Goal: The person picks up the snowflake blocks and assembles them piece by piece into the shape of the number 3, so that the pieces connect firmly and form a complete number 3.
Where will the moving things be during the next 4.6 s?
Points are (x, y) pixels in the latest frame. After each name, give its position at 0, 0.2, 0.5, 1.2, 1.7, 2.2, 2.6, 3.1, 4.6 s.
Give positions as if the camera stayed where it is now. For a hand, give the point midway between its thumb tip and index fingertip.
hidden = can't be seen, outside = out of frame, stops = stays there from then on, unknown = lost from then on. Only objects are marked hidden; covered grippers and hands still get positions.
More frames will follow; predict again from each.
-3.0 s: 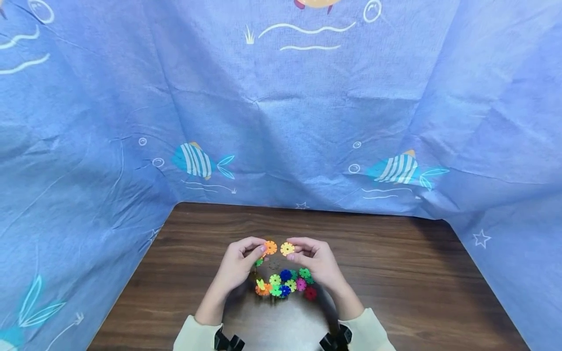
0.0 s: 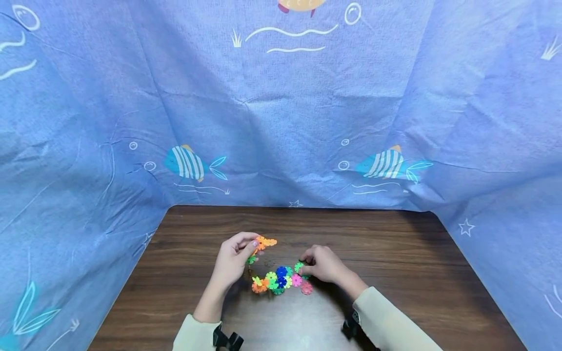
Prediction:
multicolored snowflake block chain: (253, 262) (253, 263) (255, 264) (256, 264) (260, 266) (256, 256) (253, 250) (246, 249) (250, 254)
light orange snowflake block: (270, 242) (272, 245) (274, 247) (275, 246) (278, 248) (280, 244) (280, 246) (273, 246) (279, 258)
light green snowflake block: (299, 267) (301, 265) (300, 252) (286, 244) (288, 245) (290, 244) (288, 247) (281, 250) (285, 263)
dark green snowflake block: (304, 268) (304, 268) (304, 268) (304, 268) (304, 268) (304, 268) (304, 268) (304, 268) (288, 235)
left hand: (258, 242) (259, 243) (262, 245) (262, 244) (268, 248) (271, 246) (267, 247) (259, 246) (267, 255)
right hand: (300, 269) (301, 268) (302, 254) (288, 246) (288, 248) (291, 247) (290, 251) (303, 256) (286, 237)

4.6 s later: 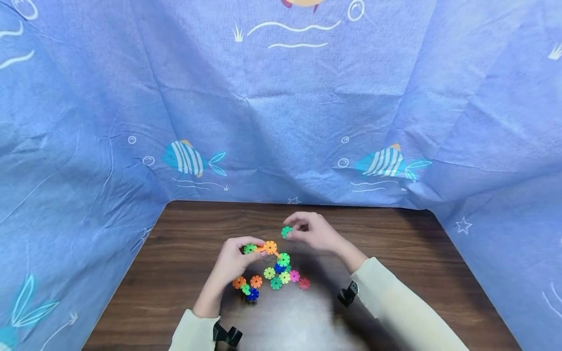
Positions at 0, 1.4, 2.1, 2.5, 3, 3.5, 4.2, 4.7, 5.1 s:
light orange snowflake block: (278, 254) (262, 291) (286, 324) (286, 324) (286, 324) (286, 324) (287, 319) (291, 290) (294, 260)
light green snowflake block: (284, 259) (265, 299) (276, 323) (276, 323) (276, 323) (276, 323) (278, 320) (283, 287) (287, 258)
dark green snowflake block: (287, 232) hidden (276, 248) (294, 258) (302, 263) stops
left hand: (266, 252) (268, 241) (259, 239) (261, 244) (259, 249) (256, 245) stops

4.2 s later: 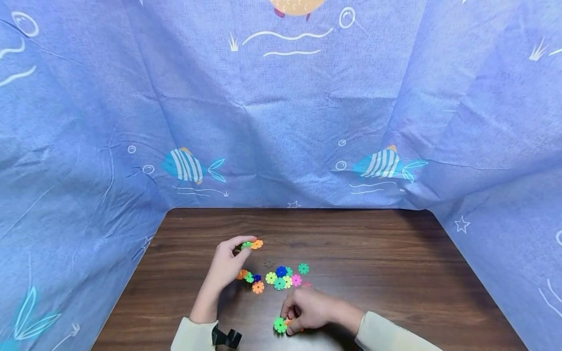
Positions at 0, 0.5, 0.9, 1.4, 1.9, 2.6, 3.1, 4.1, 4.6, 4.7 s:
multicolored snowflake block chain: (247, 247) (248, 256) (250, 264) (257, 269) (258, 268) (258, 266) (254, 268) (255, 250) stops
light orange snowflake block: (289, 323) (292, 293) (294, 264) (289, 245) (289, 244) (285, 244) (284, 248) (280, 262) (280, 252) (280, 255)
light green snowflake block: (280, 325) (284, 290) (287, 262) (280, 246) (280, 240) (277, 241) (276, 244) (275, 253) stops
left hand: (252, 245) (253, 247) (255, 246) (261, 249) stops
right hand: (285, 332) (290, 301) (288, 267) (285, 250) (283, 244) (279, 240) (277, 243) (292, 251) (305, 265) (305, 267)

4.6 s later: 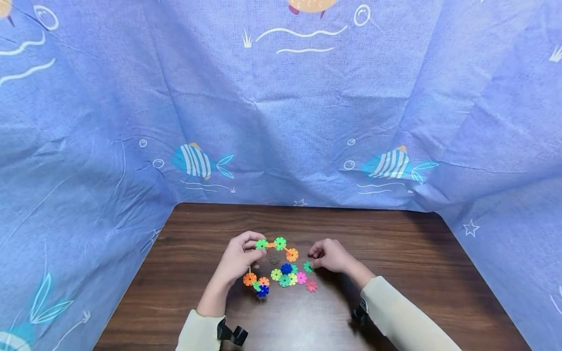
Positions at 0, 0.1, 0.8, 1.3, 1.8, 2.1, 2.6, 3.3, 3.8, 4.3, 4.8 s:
multicolored snowflake block chain: (261, 247) (261, 248) (266, 254) (268, 255) (267, 253) (266, 251) (265, 252) (249, 249) (249, 246) (252, 258) (259, 254)
light orange snowflake block: (286, 250) (287, 252) (290, 265) (290, 264) (289, 261) (285, 257) (289, 254) (268, 228) (265, 225) (273, 238) (283, 252)
light green snowflake block: (280, 244) (281, 247) (285, 257) (286, 257) (287, 253) (285, 250) (283, 249) (260, 227) (257, 226) (265, 237) (278, 248)
dark green snowflake block: (308, 266) (309, 266) (307, 260) (295, 244) (291, 245) (289, 244) (286, 242) (254, 219) (249, 219) (258, 230) (274, 241)
pink snowflake block: (302, 278) (302, 278) (302, 278) (302, 278) (302, 278) (302, 278) (302, 278) (302, 278) (301, 279) (306, 269) (284, 233)
left hand: (264, 248) (266, 249) (278, 261) (279, 260) (279, 257) (276, 253) (280, 253) (251, 233) (250, 231) (261, 240) (273, 250)
right hand: (311, 263) (311, 265) (312, 262) (297, 245) (290, 247) (288, 247) (283, 244) (303, 272) (298, 282) (305, 269) (285, 234)

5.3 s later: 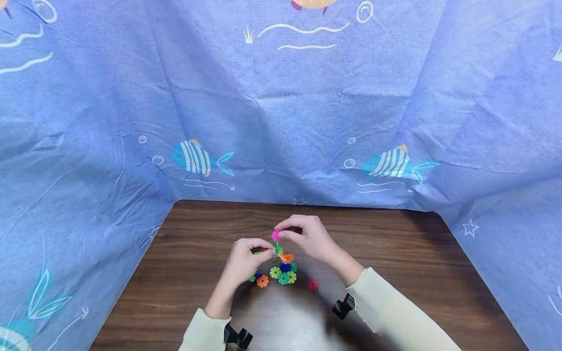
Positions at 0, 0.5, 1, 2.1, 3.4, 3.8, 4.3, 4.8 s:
multicolored snowflake block chain: (261, 253) (261, 253) (268, 260) (248, 252) (254, 250) (257, 251) (258, 253) (261, 255)
light orange snowflake block: (283, 255) (284, 258) (286, 257) (270, 246) (271, 248) (272, 250) (273, 253) (275, 255)
light green snowflake block: (278, 251) (281, 252) (279, 253) (262, 243) (263, 244) (266, 245) (267, 247) (269, 251)
dark green snowflake block: (277, 245) (279, 247) (278, 247) (258, 236) (262, 238) (264, 239) (266, 241) (268, 244)
pink snowflake block: (277, 236) (275, 240) (276, 238) (256, 229) (261, 230) (264, 232) (265, 233) (266, 236)
red snowflake block: (313, 285) (313, 285) (313, 285) (313, 285) (293, 231) (274, 225) (273, 229) (273, 231)
left hand: (275, 253) (277, 254) (275, 244) (252, 234) (258, 234) (261, 235) (262, 237) (265, 238)
right hand: (276, 234) (275, 238) (275, 238) (311, 285) (290, 233) (271, 225) (269, 229) (268, 233)

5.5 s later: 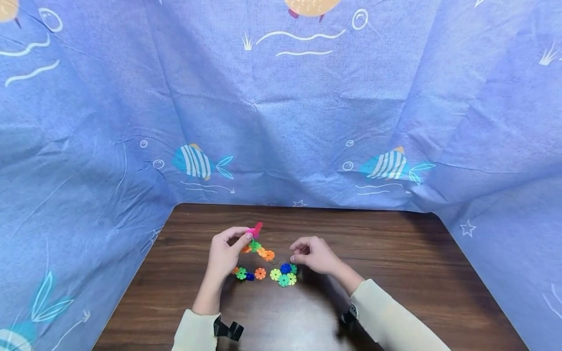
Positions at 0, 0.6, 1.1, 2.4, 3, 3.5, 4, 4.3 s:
multicolored snowflake block chain: (248, 252) (245, 253) (248, 257) (262, 267) (261, 282) stops
light orange snowflake block: (262, 252) (262, 252) (268, 254) (284, 265) (285, 278) stops
light green snowflake block: (255, 247) (254, 248) (260, 250) (275, 260) (276, 274) stops
dark green snowflake block: (253, 240) (252, 240) (257, 244) (273, 253) (272, 266) stops
pink snowflake block: (253, 233) (251, 233) (256, 236) (271, 244) (268, 257) (263, 258) stops
red snowflake block: (259, 227) (255, 226) (260, 229) (274, 236) (271, 249) (264, 249) stops
blue snowflake block: (285, 268) (286, 268) (291, 254) (277, 228) (272, 239) (268, 240) stops
dark green snowflake block: (293, 269) (293, 269) (293, 269) (293, 269) (293, 269) (293, 269) (294, 270) (294, 254)
left hand: (250, 234) (248, 234) (254, 237) (270, 245) (270, 241) (265, 242) stops
right hand: (290, 257) (287, 271) (293, 255) (278, 230) (274, 241) (293, 259) (295, 271) (295, 256)

